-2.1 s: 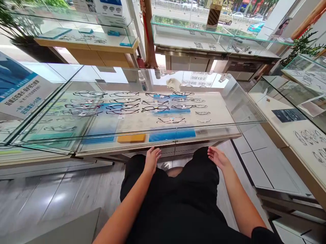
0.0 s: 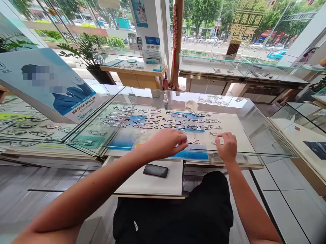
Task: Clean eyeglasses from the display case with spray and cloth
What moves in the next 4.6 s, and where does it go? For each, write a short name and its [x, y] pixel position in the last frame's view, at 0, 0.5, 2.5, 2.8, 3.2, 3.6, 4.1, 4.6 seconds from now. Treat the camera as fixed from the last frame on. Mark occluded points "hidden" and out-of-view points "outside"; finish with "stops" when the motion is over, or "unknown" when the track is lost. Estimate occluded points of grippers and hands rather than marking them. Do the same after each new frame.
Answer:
cream cleaning cloth: [192, 106] hidden [186, 100] stops

